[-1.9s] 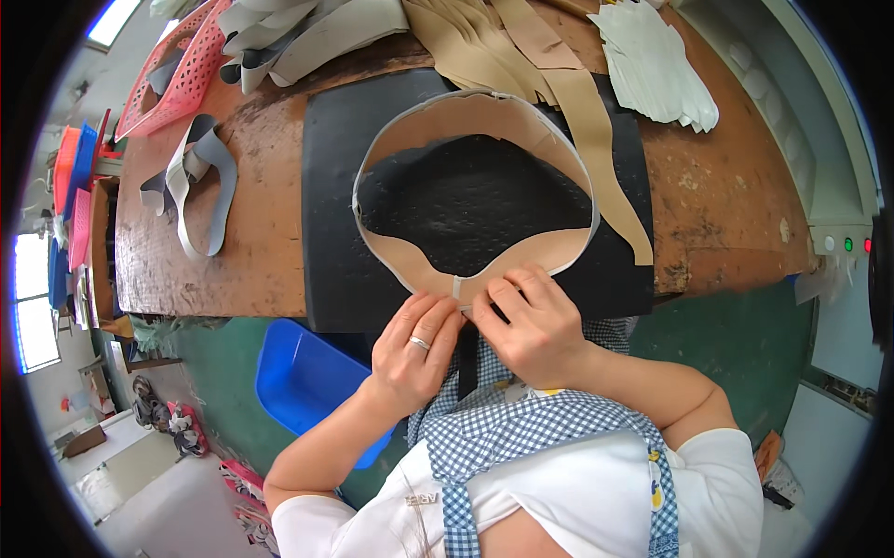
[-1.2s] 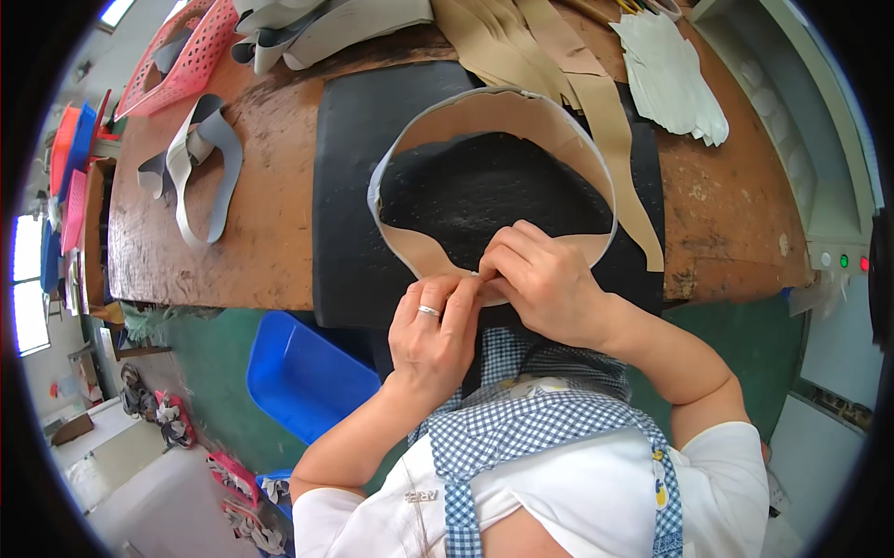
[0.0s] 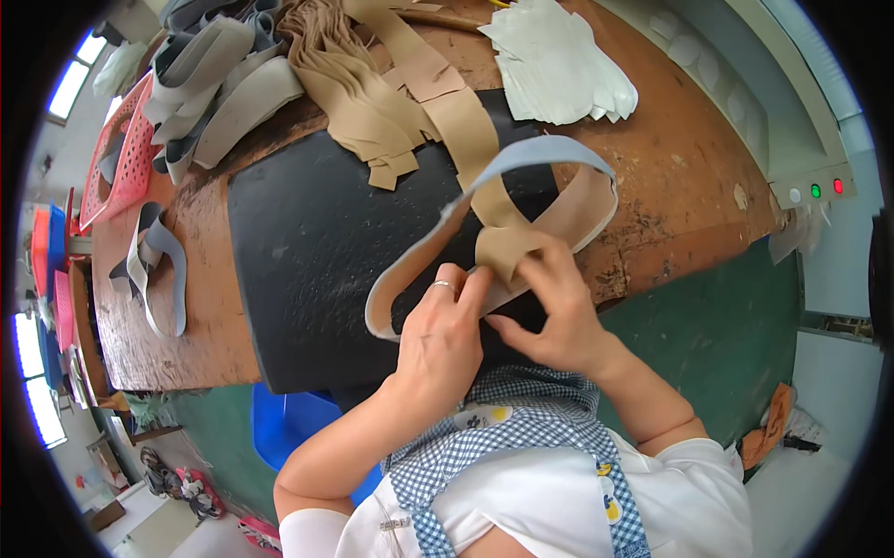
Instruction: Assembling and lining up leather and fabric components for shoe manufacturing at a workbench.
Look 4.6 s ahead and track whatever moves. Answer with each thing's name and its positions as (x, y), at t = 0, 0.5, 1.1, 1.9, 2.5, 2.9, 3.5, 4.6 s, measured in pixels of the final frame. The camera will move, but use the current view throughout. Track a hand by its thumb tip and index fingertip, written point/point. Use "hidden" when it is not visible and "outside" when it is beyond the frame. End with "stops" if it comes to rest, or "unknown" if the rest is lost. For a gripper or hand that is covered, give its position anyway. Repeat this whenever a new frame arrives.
blue-grey shoe upper loop with tan lining: (482, 181) (495, 206) (449, 224) (456, 228) (452, 229) (452, 233) (448, 236) (441, 270)
left hand: (467, 317)/(483, 283) (446, 320)/(466, 280) (435, 333)/(446, 300) (447, 316)/(445, 334) (436, 313)/(433, 332) (426, 318)/(418, 331) (423, 307)/(421, 330) (392, 333)/(394, 351)
right hand: (501, 319)/(507, 254) (565, 261)/(570, 235) (478, 328)/(487, 320) (476, 328)/(483, 267) (460, 361)/(458, 292) (460, 363)/(459, 290) (452, 372)/(440, 300) (457, 377)/(436, 310)

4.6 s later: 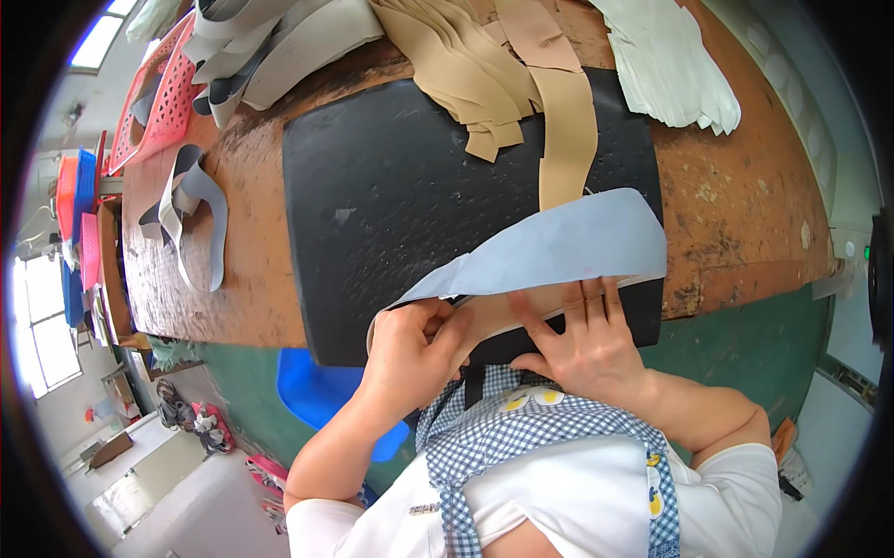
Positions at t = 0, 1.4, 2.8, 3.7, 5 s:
blue-grey shoe upper loop with tan lining: (524, 254) (474, 212) (435, 206) (446, 217) (464, 138)
left hand: (464, 315)/(460, 332) (431, 335)/(425, 350) (404, 349)/(399, 358) (405, 347)/(397, 360) (453, 334)/(462, 310)
right hand: (519, 365)/(514, 296) (472, 385)/(478, 307) (444, 399)/(436, 332) (443, 386)/(419, 338) (506, 332)/(486, 309)

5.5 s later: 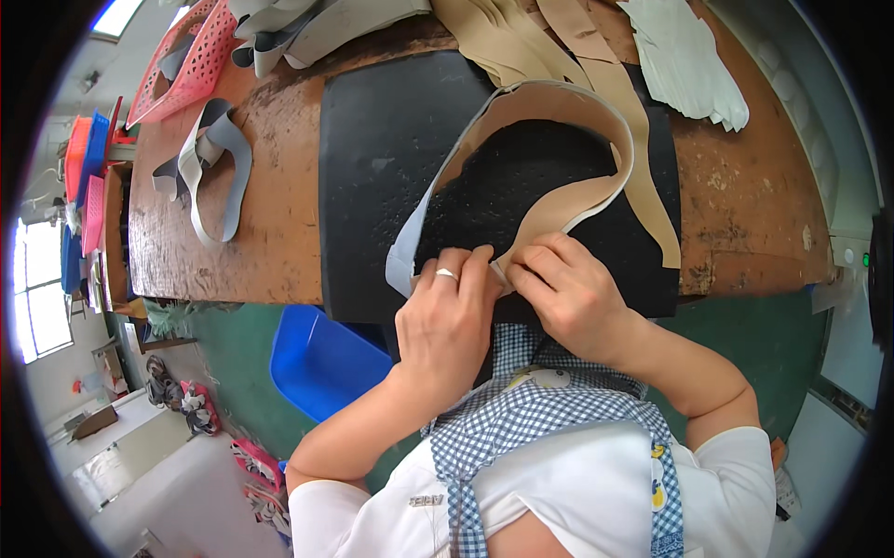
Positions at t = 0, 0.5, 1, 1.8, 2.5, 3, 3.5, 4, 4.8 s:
blue-grey shoe upper loop with tan lining: (503, 109) (483, 103) (397, 158) (392, 231) (391, 200) (368, 209) (353, 227) (358, 245) (358, 257)
left hand: (489, 286)/(485, 259) (475, 281)/(477, 273) (413, 301)/(410, 291) (478, 348)/(443, 289) (478, 296)/(474, 275) (387, 303)/(392, 288) (342, 341)/(367, 291) (417, 325)/(409, 300) (431, 310)/(409, 291)
right hand: (532, 290)/(517, 270) (510, 274)/(504, 266) (482, 299)/(462, 286) (478, 303)/(481, 289) (478, 282)/(482, 284) (460, 274)/(445, 262) (410, 317)/(405, 268) (421, 293)/(419, 248) (443, 297)/(432, 254)

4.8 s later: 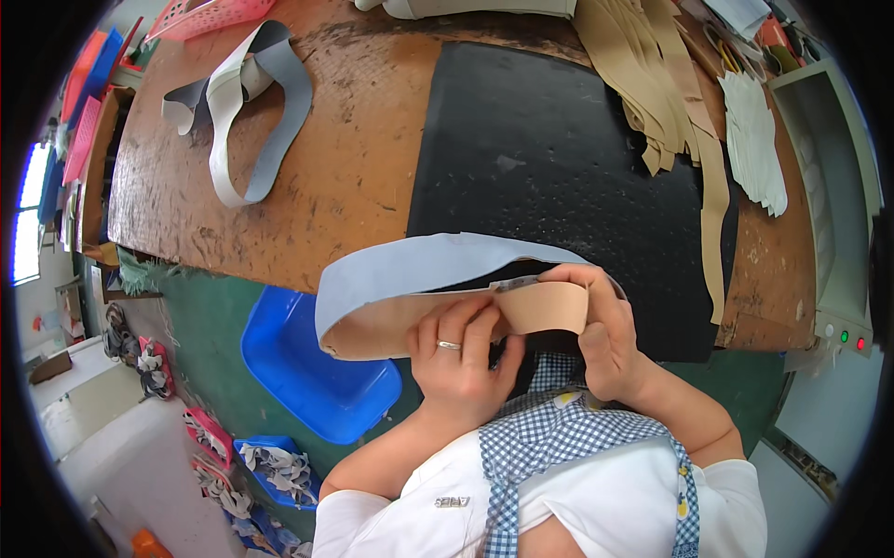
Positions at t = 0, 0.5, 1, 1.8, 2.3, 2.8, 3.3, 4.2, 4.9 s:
blue-grey shoe upper loop with tan lining: (447, 258) (485, 234) (482, 263) (480, 252) (499, 259) (513, 290) (514, 246) (478, 227) (534, 252)
left hand: (507, 330)/(496, 308) (457, 305)/(453, 281) (481, 334)/(489, 312) (488, 334)/(506, 297) (496, 336)/(509, 300) (509, 342)/(532, 308) (509, 335)/(536, 281) (534, 329)/(550, 278) (538, 320)/(575, 261)
right hand: (569, 329)/(552, 279) (571, 294)/(549, 282) (541, 309)/(535, 279) (547, 306)/(550, 271) (577, 280)/(581, 265) (602, 301)/(600, 284) (609, 266)/(612, 259) (605, 255)/(608, 251) (635, 247)/(639, 242)

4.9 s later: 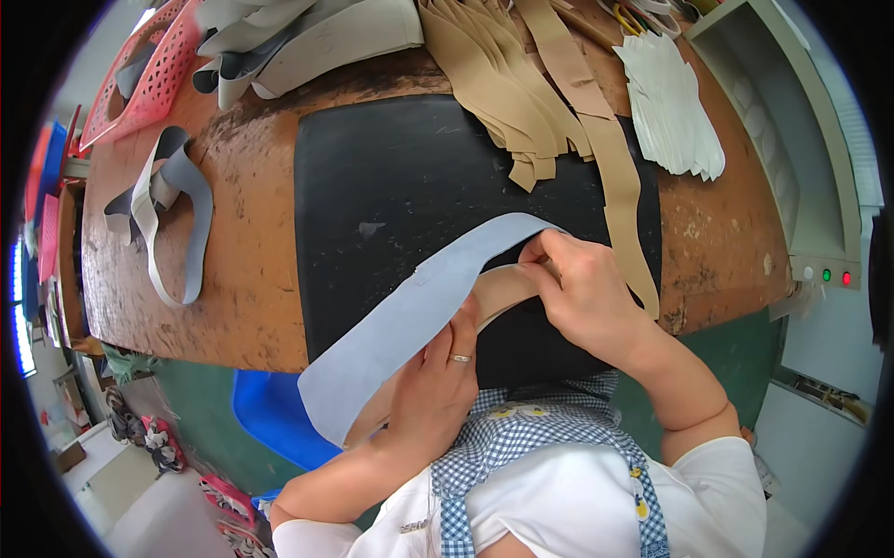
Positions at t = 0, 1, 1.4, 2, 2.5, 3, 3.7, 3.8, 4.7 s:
blue-grey shoe upper loop with tan lining: (423, 300) (440, 250) (437, 238) (437, 217) (411, 196) (429, 235) (445, 249) (447, 247) (456, 237)
left hand: (449, 358)/(465, 300) (487, 340)/(500, 289) (493, 324)/(514, 264) (501, 317)/(516, 271) (515, 294)/(544, 232) (528, 340)/(539, 318) (516, 336)/(521, 322) (492, 316)/(489, 311) (510, 346)/(534, 331)
right hand: (529, 268)/(534, 262) (551, 248)/(557, 243) (554, 245)/(563, 243) (561, 243)/(570, 244) (568, 225)/(573, 226) (557, 324)/(569, 331) (574, 337)/(562, 320) (575, 336)/(560, 320) (568, 344)/(558, 326)

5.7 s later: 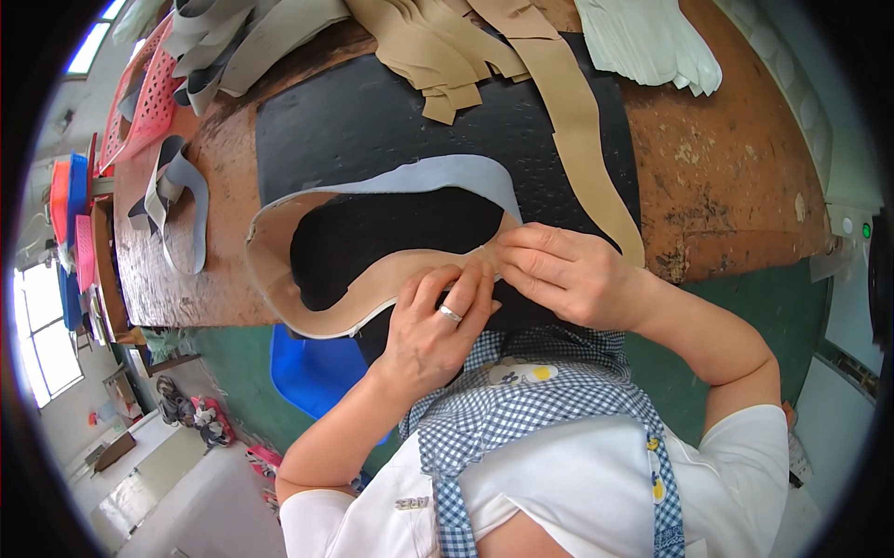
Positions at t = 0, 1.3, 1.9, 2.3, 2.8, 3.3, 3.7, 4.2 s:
blue-grey shoe upper loop with tan lining: (384, 183) (278, 189) (290, 184) (393, 217) (211, 103) (106, 112) stops
grey and white unlined shoe upper loop: (176, 195) (176, 195) (176, 195) (176, 195) (176, 195) (172, 214) (351, 201) (398, 224)
left hand: (474, 305)/(486, 275) (365, 272)/(371, 266) (307, 284)/(307, 263) (301, 194)/(294, 182) (105, 136)/(99, 142) (172, 199)/(151, 217) (429, 342)/(402, 275) (309, 154)/(308, 133)
right hand: (532, 282)/(511, 266) (352, 262)/(367, 232) (402, 292)/(419, 278) (320, 168)/(314, 159) (497, 120)/(486, 135) (465, 205)/(457, 203) (401, 190)/(388, 185) (441, 245)/(446, 206)

